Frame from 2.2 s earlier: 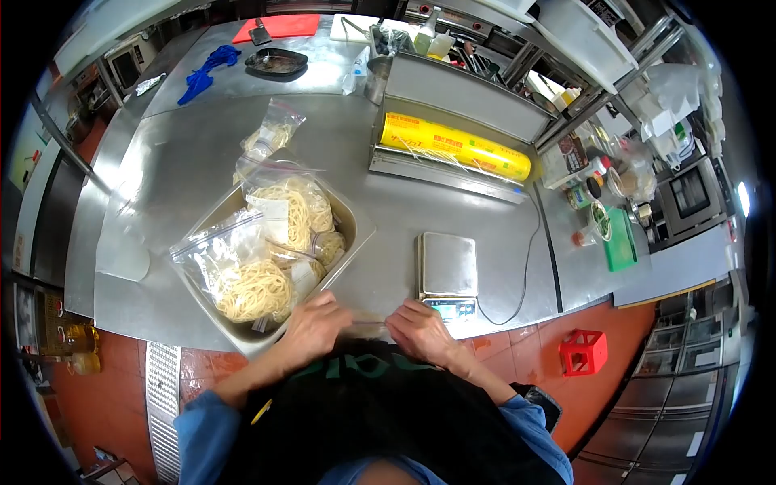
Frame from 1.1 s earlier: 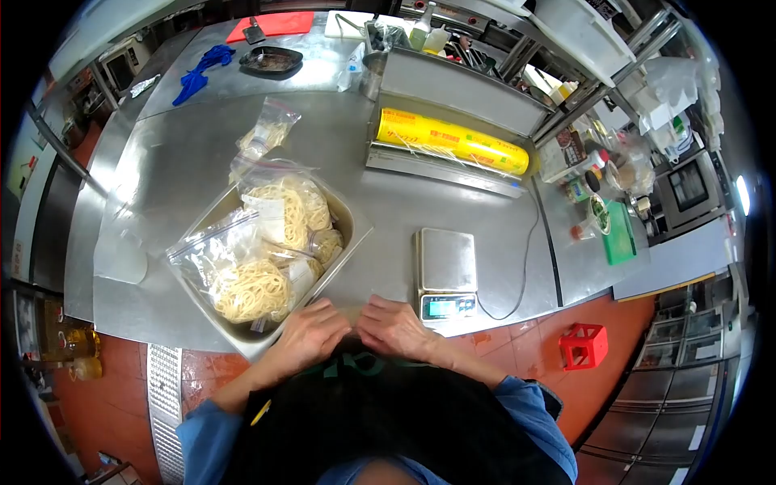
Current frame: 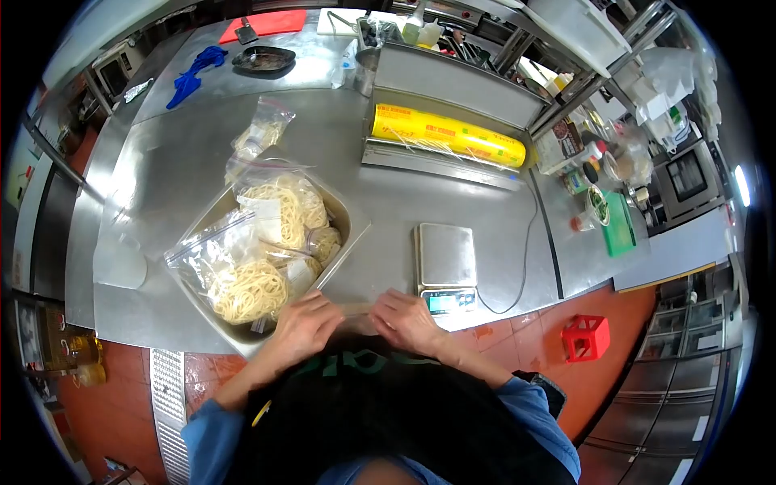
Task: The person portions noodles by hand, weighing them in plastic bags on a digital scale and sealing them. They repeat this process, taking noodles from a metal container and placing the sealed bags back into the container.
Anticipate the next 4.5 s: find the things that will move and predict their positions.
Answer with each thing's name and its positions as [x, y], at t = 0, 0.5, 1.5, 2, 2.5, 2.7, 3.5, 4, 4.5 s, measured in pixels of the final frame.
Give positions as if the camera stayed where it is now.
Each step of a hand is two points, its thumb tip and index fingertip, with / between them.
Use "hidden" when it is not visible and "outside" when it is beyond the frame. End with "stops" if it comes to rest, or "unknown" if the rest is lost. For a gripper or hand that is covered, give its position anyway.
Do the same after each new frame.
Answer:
zip bag of noodles: [355, 315] [362, 322] [373, 320] [378, 324] [387, 327] [388, 328] [334, 275] [308, 243] [304, 243]
zip bag of noodles: [240, 164] [240, 164] [240, 164] [240, 164] [240, 164] [240, 164] [240, 164] [240, 164] [243, 180]
left hand: [341, 322]/[335, 319] [356, 322]/[352, 316] [353, 318]/[350, 317] [361, 309]/[360, 304] [388, 318]/[382, 314] [384, 323]/[381, 319] [276, 297]/[248, 303] [257, 246]/[245, 251] [247, 256]/[236, 260]
right hand: [372, 319]/[375, 314] [373, 319]/[374, 317] [396, 322]/[401, 322] [395, 326]/[410, 324] [393, 317]/[400, 317] [392, 320]/[401, 320] [408, 217]/[424, 215] [318, 180]/[326, 184] [251, 157]/[266, 163]

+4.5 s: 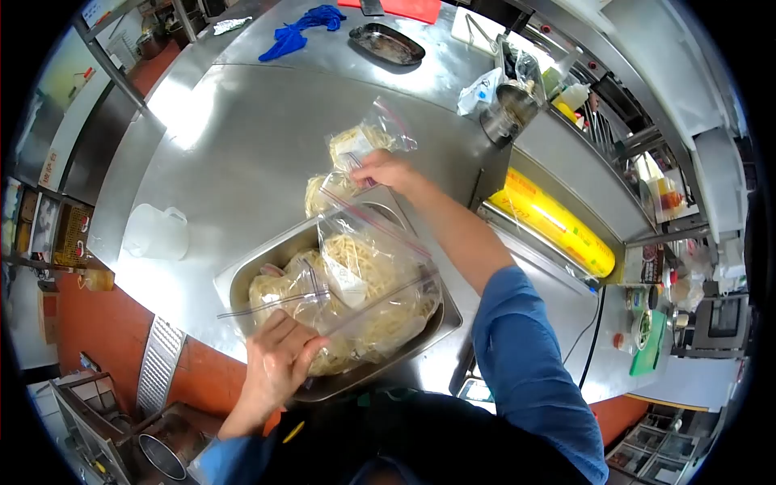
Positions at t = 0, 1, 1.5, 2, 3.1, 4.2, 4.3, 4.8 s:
zip bag of noodles: [330, 192] [446, 396] [422, 407] [437, 424] [433, 421] [396, 408] stops
left hand: [326, 338]/[311, 338] [437, 381]/[441, 381] [395, 399]/[402, 391] [427, 413]/[428, 409] [417, 415]/[416, 412] [383, 413]/[378, 414] [383, 409]/[378, 409] [382, 413]/[383, 414]
right hand: [347, 168]/[361, 179] [471, 418]/[514, 384] [461, 399]/[452, 392] [443, 416]/[446, 416] [449, 416]/[450, 417] [402, 411]/[406, 408] [400, 415]/[406, 413] [399, 416]/[406, 416]

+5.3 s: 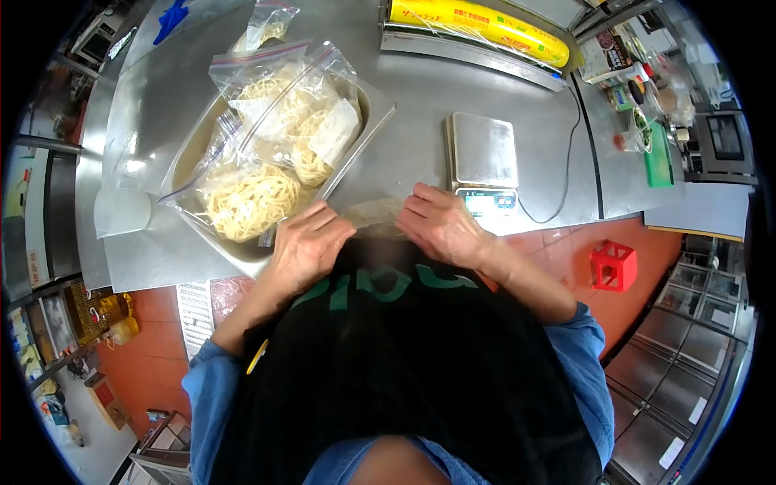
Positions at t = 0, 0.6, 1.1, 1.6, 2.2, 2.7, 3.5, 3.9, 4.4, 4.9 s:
zip bag of noodles: [375, 216] [386, 218] [389, 220] [401, 226] [366, 218] [216, 152] [207, 144] stops
zip bag of noodles: [268, 28] [268, 28] [268, 28] [268, 28] [268, 28] [268, 28] [254, 33] outside [385, 211] [390, 218]
left hand: [348, 231]/[347, 230] [344, 225]/[341, 224] [346, 222]/[347, 204] [417, 213]/[410, 213] [305, 192]/[288, 191] [205, 230]/[191, 224] [272, 196]/[249, 147] [362, 132]/[292, 51] [360, 210]/[373, 210] [355, 205]/[365, 200]
right hand: [407, 229]/[410, 225] [439, 213]/[441, 213] [448, 212]/[454, 210] [433, 218]/[442, 212] [458, 175]/[453, 168] [269, 116]/[264, 109] [265, 8]/[277, 8] outside [437, 204]/[436, 172] [437, 219]/[431, 202]

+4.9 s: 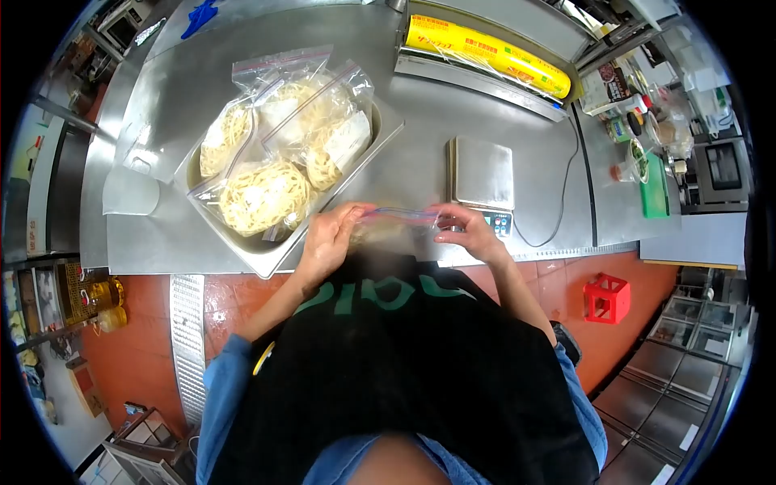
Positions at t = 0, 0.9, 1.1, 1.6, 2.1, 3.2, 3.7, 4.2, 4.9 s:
zip bag of noodles: [390, 228] [409, 238] [409, 237] [408, 236] [405, 234] [382, 232] [368, 229] [355, 230] [348, 233]
left hand: [360, 210]/[369, 207] [420, 219]/[415, 217] [415, 220]/[410, 219] [399, 222]/[393, 222] [395, 221]/[391, 223] [372, 219]/[366, 219] [339, 229]/[333, 226] [337, 231]/[333, 229] [338, 235]/[332, 234]
right hand: [435, 233]/[430, 217] [432, 223]/[433, 223] [431, 223]/[431, 222] [428, 223]/[425, 219] [419, 225]/[420, 222] [396, 221]/[395, 216] [396, 224]/[397, 220] [378, 228]/[373, 222] [354, 236]/[358, 231]

